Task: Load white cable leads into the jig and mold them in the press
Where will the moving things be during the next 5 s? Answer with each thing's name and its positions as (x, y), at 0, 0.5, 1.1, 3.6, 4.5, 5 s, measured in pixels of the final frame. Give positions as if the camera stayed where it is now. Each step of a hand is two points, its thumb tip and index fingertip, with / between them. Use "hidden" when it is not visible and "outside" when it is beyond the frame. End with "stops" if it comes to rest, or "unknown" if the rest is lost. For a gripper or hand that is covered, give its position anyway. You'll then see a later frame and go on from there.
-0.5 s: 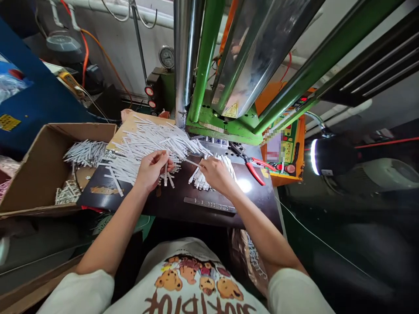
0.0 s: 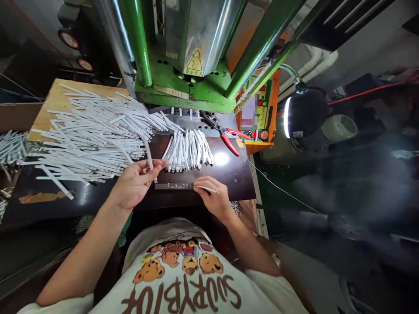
slotted metal jig bar: hidden hidden (184, 90) (200, 120) (181, 186) (179, 187)
white cable lead: (208, 189) (196, 201) (195, 197) (195, 197) hidden hidden
white cable lead: (148, 153) (175, 189) (187, 196) (181, 196) hidden hidden
four white leads joined by a plastic runner: (185, 113) (185, 113) (185, 113) (201, 125) (185, 193) (182, 191)
left hand: (161, 172)/(159, 164) (176, 187)/(184, 183) (174, 190)/(181, 183) (170, 118)/(176, 107) unknown
right hand: (195, 186)/(192, 188) (192, 188)/(189, 190) (176, 162)/(169, 161) (225, 124)/(216, 115) (209, 177)/(199, 172) unknown

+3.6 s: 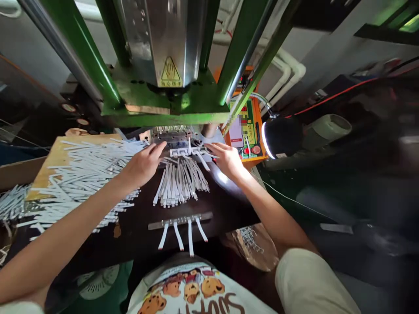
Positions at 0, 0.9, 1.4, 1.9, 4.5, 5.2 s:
slotted metal jig bar: (189, 151) (179, 222) (178, 222) (178, 222) (178, 222) (186, 222)
white cable lead: (191, 237) hidden hidden (177, 140) hidden hidden
white cable lead: (178, 235) hidden hidden (169, 141) hidden hidden
white cable lead: (164, 235) hidden hidden (162, 141) hidden hidden
white cable lead: (202, 230) hidden hidden (186, 141) hidden hidden
four white leads joined by a plastic runner: (190, 157) (183, 231) (180, 228) (180, 228) (180, 228) (189, 227)
right hand: (213, 152)/(203, 145) (204, 210)/(194, 206) unknown

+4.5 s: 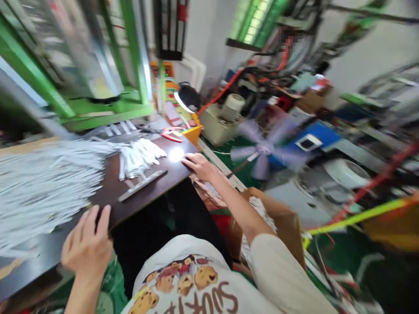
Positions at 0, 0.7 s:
left hand: (104, 232)/(107, 209) (123, 195)/(127, 199)
right hand: (188, 167)/(180, 160) (155, 173)/(153, 178)

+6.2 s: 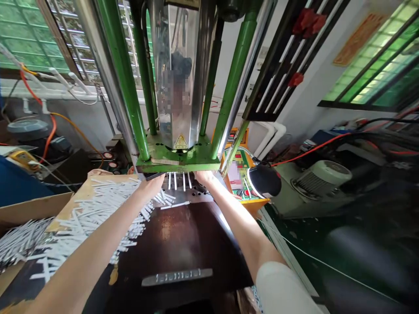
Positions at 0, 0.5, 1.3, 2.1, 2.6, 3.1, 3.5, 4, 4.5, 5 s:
slotted metal jig bar: hidden (182, 183) (182, 245) (186, 251) (186, 251) (186, 251) (186, 251) (178, 248) (171, 244) (185, 239)
white cable lead: (184, 181) (187, 199) hidden hidden hidden hidden hidden hidden hidden hidden
white cable lead: (175, 181) (176, 198) hidden hidden hidden hidden hidden hidden hidden hidden
white cable lead: (170, 181) (168, 196) hidden hidden hidden hidden hidden hidden hidden hidden
white cable lead: (190, 181) (196, 197) hidden hidden hidden hidden hidden hidden hidden hidden
white plastic runner: hidden (183, 180) (218, 218) (314, 305) hidden hidden hidden hidden hidden hidden
left hand: (165, 177)/(168, 173) (162, 187)/(168, 185) (158, 242)/(161, 247) (173, 239)/(177, 233) (207, 251)/(210, 255) (189, 202)/(184, 205) (136, 221)/(141, 224) (151, 197)/(154, 193) (155, 235)/(160, 232) (182, 233)/(182, 237)
right hand: (189, 169)/(188, 167) (201, 186)/(194, 182) (224, 204)/(222, 205) (321, 297)/(314, 287) (207, 249)/(206, 245) (203, 195)/(196, 197) (160, 209)/(160, 212) unknown

